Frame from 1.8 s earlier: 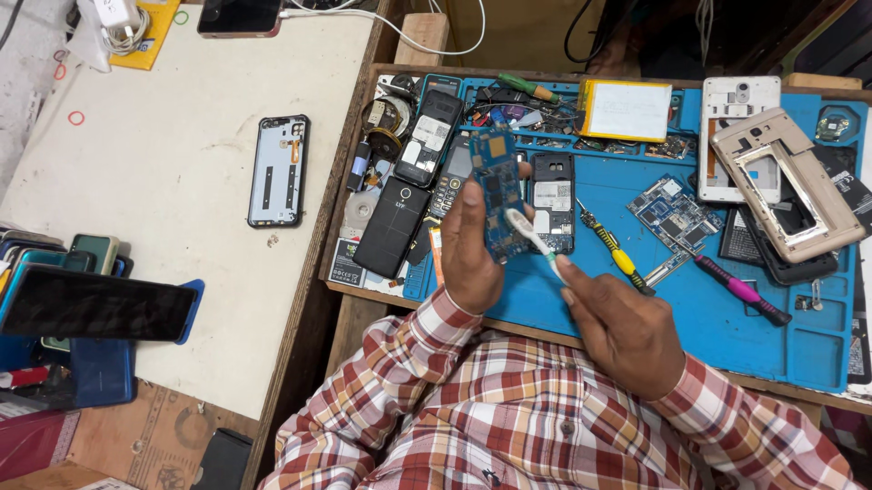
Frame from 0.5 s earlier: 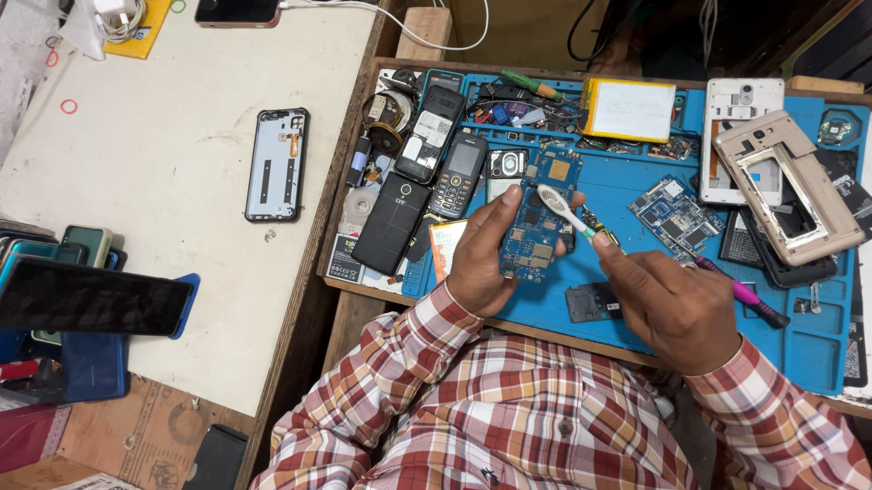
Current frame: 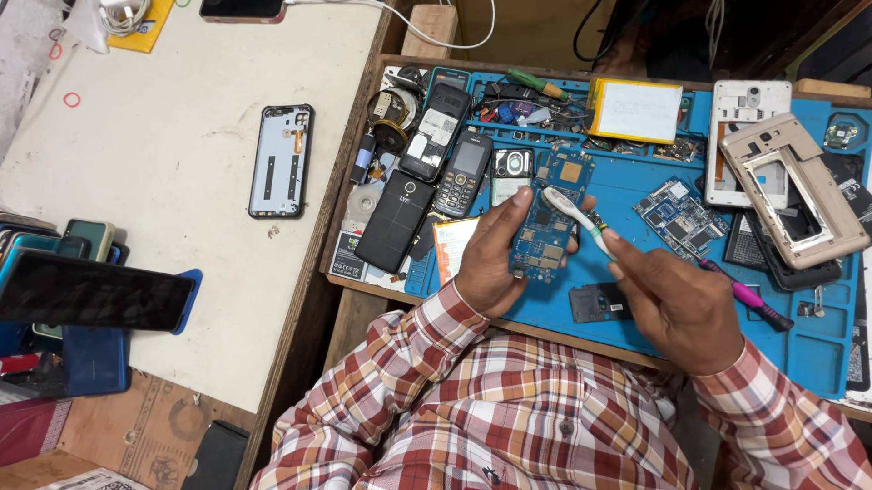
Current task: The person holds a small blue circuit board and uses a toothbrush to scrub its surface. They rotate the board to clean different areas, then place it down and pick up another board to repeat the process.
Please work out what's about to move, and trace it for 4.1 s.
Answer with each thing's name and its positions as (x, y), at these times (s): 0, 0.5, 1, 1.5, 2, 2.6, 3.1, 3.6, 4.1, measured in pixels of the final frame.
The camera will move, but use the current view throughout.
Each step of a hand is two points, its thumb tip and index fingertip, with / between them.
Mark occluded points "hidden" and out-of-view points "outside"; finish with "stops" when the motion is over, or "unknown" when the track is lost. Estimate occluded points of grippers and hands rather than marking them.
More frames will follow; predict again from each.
long blue circuit board: (550, 214) (526, 199) (540, 208) (545, 215) (550, 205) (541, 200) (532, 192) (546, 206) (543, 206)
green and white toothbrush: (601, 238) (571, 257) (621, 229) (618, 235) (595, 228) (589, 243) (590, 255) (595, 246) (577, 264)
left hand: (517, 186)/(569, 192) (495, 178)/(542, 173) (508, 187)/(561, 186) (515, 189)/(567, 190) (521, 197)/(555, 176) (515, 195)/(544, 172) (503, 185)/(533, 162) (512, 194)/(552, 180) (515, 196)/(554, 183)
right hand: (612, 276)/(604, 235) (593, 291)/(582, 249) (648, 246)/(624, 217) (640, 254)/(618, 224) (606, 268)/(602, 228) (604, 283)/(593, 242) (610, 301)/(596, 254) (613, 300)/(599, 252) (605, 305)/(588, 258)

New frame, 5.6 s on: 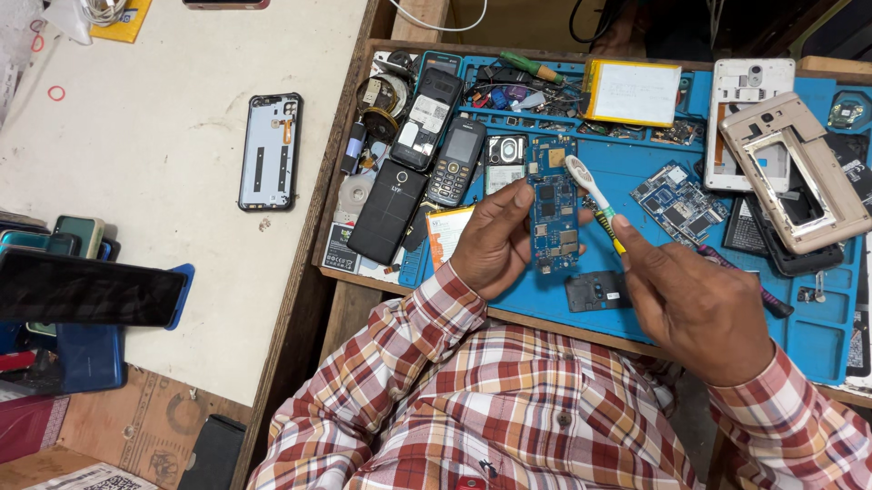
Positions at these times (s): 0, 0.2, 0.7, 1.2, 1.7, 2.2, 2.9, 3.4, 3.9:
long blue circuit board: (553, 204) (545, 193) (513, 173) (509, 171) (502, 172) (522, 191) (532, 196) (522, 192) (519, 187)
green and white toothbrush: (609, 218) (603, 227) (597, 245) (602, 240) (592, 250) (584, 282) (597, 266) (605, 263) (614, 250)
left hand: (520, 187)/(563, 180) (513, 178)/(556, 171) (482, 163)/(516, 140) (473, 161)/(507, 138) (463, 160)/(471, 118) (485, 169)/(505, 132) (496, 171)/(516, 129) (486, 164)/(507, 117) (482, 159)/(496, 111)
right hand: (627, 269)/(615, 220) (622, 279)/(608, 231) (615, 301)/(595, 252) (625, 289)/(610, 244) (618, 288)/(602, 246) (620, 298)/(594, 280) (637, 287)/(606, 268) (650, 281)/(618, 265) (644, 288)/(627, 246)

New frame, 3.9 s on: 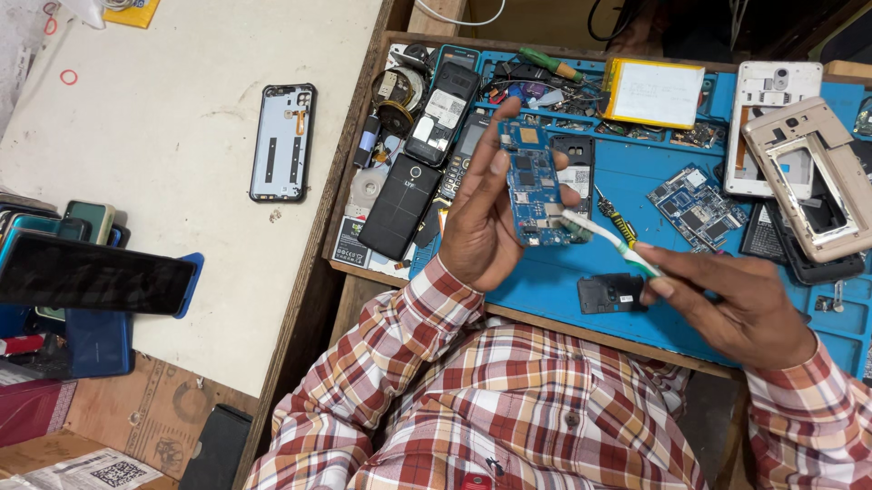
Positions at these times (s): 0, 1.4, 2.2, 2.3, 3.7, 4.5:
long blue circuit board: (534, 185) (551, 192) (562, 206) (568, 209) (552, 197) (585, 212)
green and white toothbrush: (628, 252) (609, 253) (612, 237) (624, 224) (609, 241) (617, 220)
left hand: (497, 156)/(512, 107) (524, 180)/(547, 140) (532, 189)/(562, 159) (540, 188)/(565, 162) (522, 178)/(544, 144) (559, 195)/(576, 167)
right hand: (658, 291)/(641, 248) (634, 287)/(624, 243) (633, 273)/(625, 236) (636, 257)/(636, 223) (636, 294)/(632, 244) (609, 268)/(603, 260)

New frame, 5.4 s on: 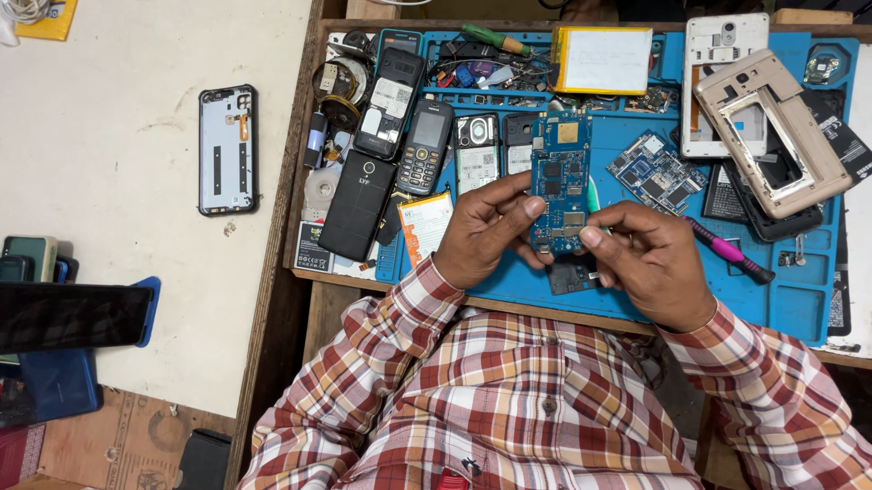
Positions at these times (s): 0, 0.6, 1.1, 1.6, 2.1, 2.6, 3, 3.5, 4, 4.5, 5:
long blue circuit board: (561, 184) (559, 183) (558, 181) (560, 182) (568, 183) (570, 188) (568, 190) (546, 208) (544, 208) (556, 205) (556, 206)
green and white toothbrush: (593, 195) (590, 195) (591, 195) (591, 203) (595, 199) (595, 201) (594, 203) (577, 212) (576, 214) (587, 225) (590, 237)
left hand: (535, 204)/(556, 176) (532, 202)/(552, 173) (528, 199)/(551, 170) (529, 199)/(551, 172) (533, 209)/(553, 176) (536, 219)/(546, 185) (541, 221)/(547, 190) (518, 196)/(527, 185) (519, 197)/(529, 188) (519, 201)/(535, 182) (520, 200)/(533, 205)
right hand: (590, 236)/(583, 236) (589, 238)/(580, 233) (588, 237)/(579, 229) (598, 229)/(579, 236) (590, 232)/(585, 238) (587, 238)/(586, 237) (584, 241)/(583, 239) (571, 255)/(572, 254) (570, 257)/(571, 255) (591, 242)/(581, 254) (596, 238)/(586, 257)

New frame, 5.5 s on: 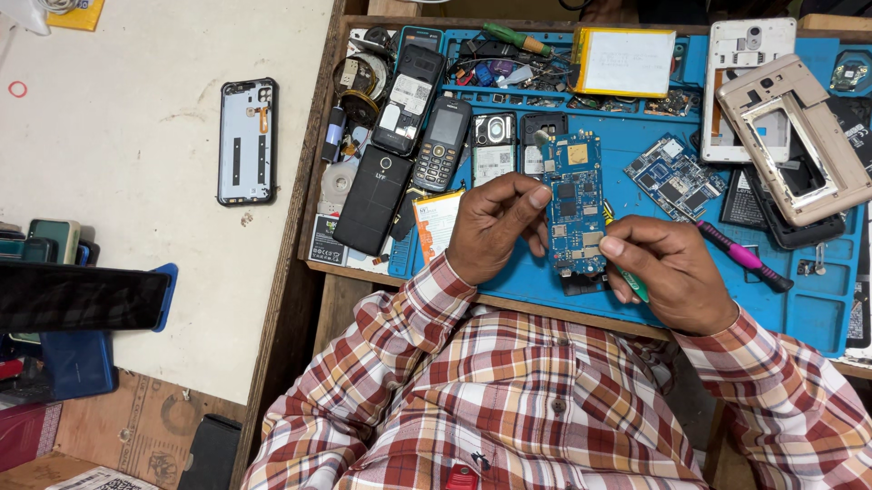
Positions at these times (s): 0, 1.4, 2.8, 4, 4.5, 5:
long blue circuit board: (575, 204) (574, 205) (568, 215) (529, 191) (500, 188) (501, 176)
left hand: (540, 196)/(551, 201) (539, 194)/(556, 195) (538, 193)/(552, 184) (504, 169)/(518, 161) (471, 175)/(488, 160) (506, 192)/(484, 139)
right hand: (610, 242)/(596, 260) (600, 250)/(590, 259) (587, 263)/(591, 274) (775, 181)/(760, 165) unknown

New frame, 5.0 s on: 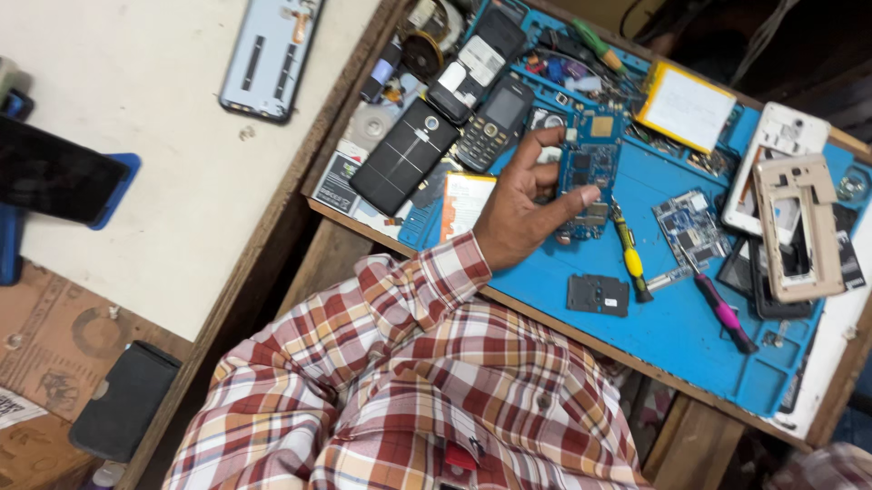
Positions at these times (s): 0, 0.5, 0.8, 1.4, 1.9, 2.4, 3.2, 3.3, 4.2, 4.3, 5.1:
long blue circuit board: (587, 174) (608, 179) (614, 187) (627, 201) (628, 222) (621, 225) (622, 220) (615, 216) (612, 209) (610, 211) (604, 193)
green and white toothbrush: hidden (750, 184) (711, 188) (695, 192) (654, 225) (646, 228) (640, 228) (631, 230) (631, 232) (627, 234) (638, 210)
left hand: (591, 192)/(579, 131) (602, 191)/(596, 139) (612, 189)/(609, 143) (614, 192)/(625, 163) (623, 206)/(632, 185) (619, 199)/(624, 194) (622, 190)/(609, 206) (617, 182)/(601, 200) (605, 178)/(607, 188) (610, 181)/(612, 188) (605, 179)/(618, 164)
right hand: outside/(858, 215) (786, 217)/(723, 209) (718, 238)/(707, 245) (706, 225)/(668, 243) (624, 242)/(620, 255) (617, 246)/(628, 264) (636, 241)/(623, 265) (621, 251)/(616, 278) (609, 256)/(614, 274) (607, 257)/(611, 274) (636, 245)/(640, 203)

